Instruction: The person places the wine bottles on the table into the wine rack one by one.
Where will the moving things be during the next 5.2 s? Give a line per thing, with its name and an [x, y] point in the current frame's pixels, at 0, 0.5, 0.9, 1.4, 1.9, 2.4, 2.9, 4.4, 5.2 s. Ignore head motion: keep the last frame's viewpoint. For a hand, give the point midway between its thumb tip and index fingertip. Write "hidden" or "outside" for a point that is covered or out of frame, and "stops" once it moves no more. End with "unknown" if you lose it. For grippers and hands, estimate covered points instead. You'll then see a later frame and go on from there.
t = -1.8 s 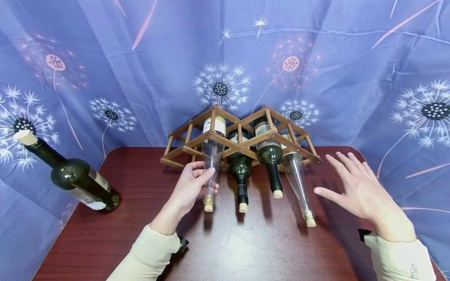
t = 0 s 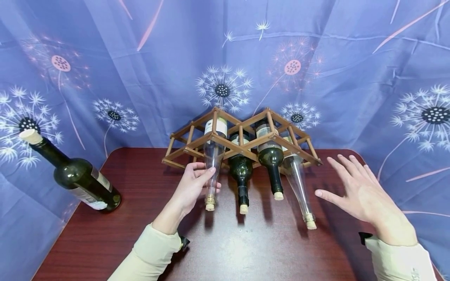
left hand: [211, 167] [207, 165] [200, 164] [191, 165] [178, 166] [152, 167] [118, 166] [77, 170] [80, 169]

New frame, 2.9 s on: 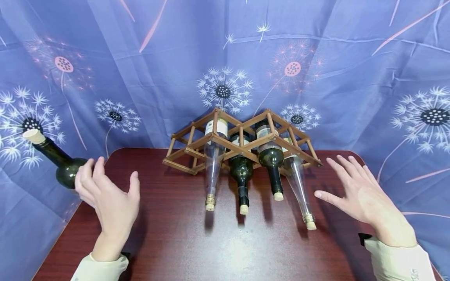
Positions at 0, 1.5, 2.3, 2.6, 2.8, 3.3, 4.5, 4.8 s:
dark green wine bottle with grey and blue label: [79, 176] [79, 176] [84, 175] [86, 173] [87, 171] [92, 165] [103, 151] [108, 149]
left hand: [120, 166] [79, 170] [81, 169] [85, 167] [86, 165] [91, 159] [101, 147] [107, 144]

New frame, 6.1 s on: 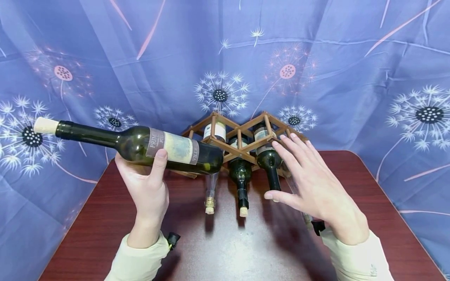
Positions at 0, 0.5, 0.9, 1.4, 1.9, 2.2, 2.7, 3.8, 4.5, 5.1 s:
dark green wine bottle with grey and blue label: [149, 146] [168, 148] [183, 152] [199, 157] [205, 160] [206, 160] [212, 162] [218, 159] [225, 153] [230, 151]
left hand: [150, 144] [168, 146] [183, 149] [198, 154] [205, 158] [205, 158] [213, 162] [211, 163] [194, 167] [188, 172]
right hand: [273, 171] [262, 173] [252, 174] [248, 172] [246, 174] [248, 172] [255, 169] [266, 162] [273, 158] [277, 156]

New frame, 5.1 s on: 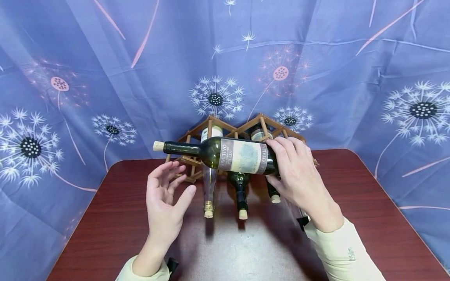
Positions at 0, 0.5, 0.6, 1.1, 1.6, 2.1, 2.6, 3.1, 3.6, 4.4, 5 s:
dark green wine bottle with grey and blue label: [226, 154] [225, 158] [225, 158] [222, 165] [217, 173] [214, 178] [212, 180] [211, 181] [210, 181] [203, 178] [191, 176]
left hand: [184, 176] [183, 176] [183, 175] [189, 175] [196, 176] [201, 179] [204, 182] [205, 184] [205, 183] [196, 181] [185, 180]
right hand: [272, 158] [272, 159] [271, 160] [268, 161] [264, 165] [260, 166] [258, 166] [258, 165] [258, 164] [261, 163] [266, 161]

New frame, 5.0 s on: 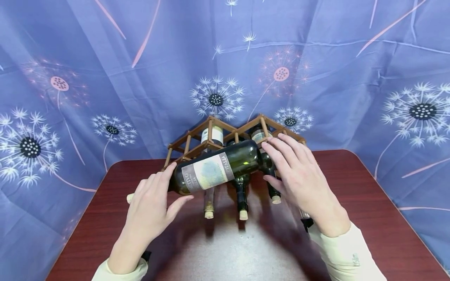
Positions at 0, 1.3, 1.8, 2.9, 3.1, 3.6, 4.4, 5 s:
dark green wine bottle with grey and blue label: [192, 176] [163, 178] [156, 182] [146, 191] [144, 194] [141, 201] [142, 208] [144, 211]
left hand: [186, 180] [159, 184] [151, 187] [141, 198] [140, 200] [137, 207] [139, 214] [141, 216]
right hand: [267, 161] [282, 158] [287, 158] [296, 161] [298, 163] [303, 165] [310, 168] [312, 169]

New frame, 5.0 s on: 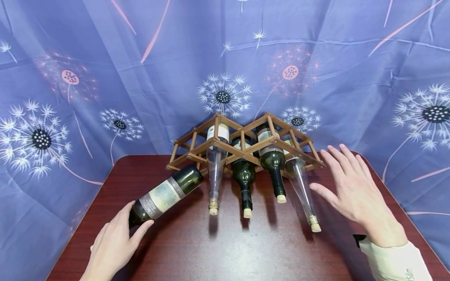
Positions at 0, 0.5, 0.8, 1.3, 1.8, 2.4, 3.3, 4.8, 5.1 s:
dark green wine bottle with grey and blue label: [150, 206] [151, 206] [152, 205] [154, 203] [157, 202] [162, 202] [169, 203] [179, 203] [181, 202]
left hand: [146, 211] [147, 211] [149, 210] [151, 209] [153, 208] [157, 209] [162, 212] [172, 218] [174, 217]

